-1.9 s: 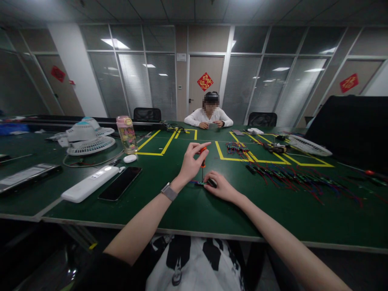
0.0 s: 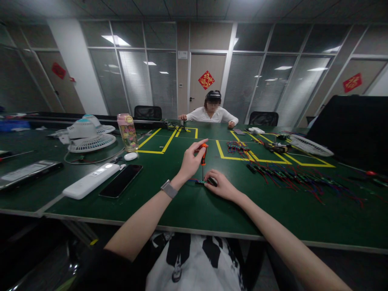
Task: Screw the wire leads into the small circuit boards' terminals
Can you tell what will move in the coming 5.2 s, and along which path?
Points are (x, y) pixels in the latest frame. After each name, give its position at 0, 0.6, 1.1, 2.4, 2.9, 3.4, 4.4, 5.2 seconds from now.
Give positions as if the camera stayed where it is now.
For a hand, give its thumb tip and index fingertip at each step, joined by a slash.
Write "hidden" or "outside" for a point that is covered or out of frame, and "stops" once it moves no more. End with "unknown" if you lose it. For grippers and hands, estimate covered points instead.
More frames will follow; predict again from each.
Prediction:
left hand: (206, 148)/(209, 140) (205, 148)/(210, 139) (209, 152)/(211, 143) (208, 155)/(209, 146) (210, 157)/(209, 150) (202, 145)/(210, 143) (211, 157)/(214, 147) (211, 158)/(212, 151)

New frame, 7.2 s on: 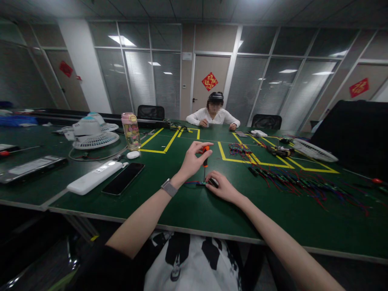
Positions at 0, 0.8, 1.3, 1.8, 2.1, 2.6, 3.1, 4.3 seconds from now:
orange and black screwdriver: (206, 162) (206, 160) (205, 161) (204, 162) (206, 161) (207, 162) (207, 162) (187, 152)
left hand: (211, 151)/(213, 145) (208, 148)/(214, 143) (211, 151)/(213, 144) (212, 153)/(213, 145) (209, 149)/(213, 141) (213, 152)/(216, 146) (215, 154)/(216, 146) (182, 140)/(182, 133)
right hand: (208, 185)/(207, 184) (208, 184)/(208, 184) (208, 184)/(208, 184) (207, 184)/(208, 184) (207, 185)/(208, 184) (207, 184)/(208, 184) (208, 184)/(208, 184) (209, 176)/(207, 178)

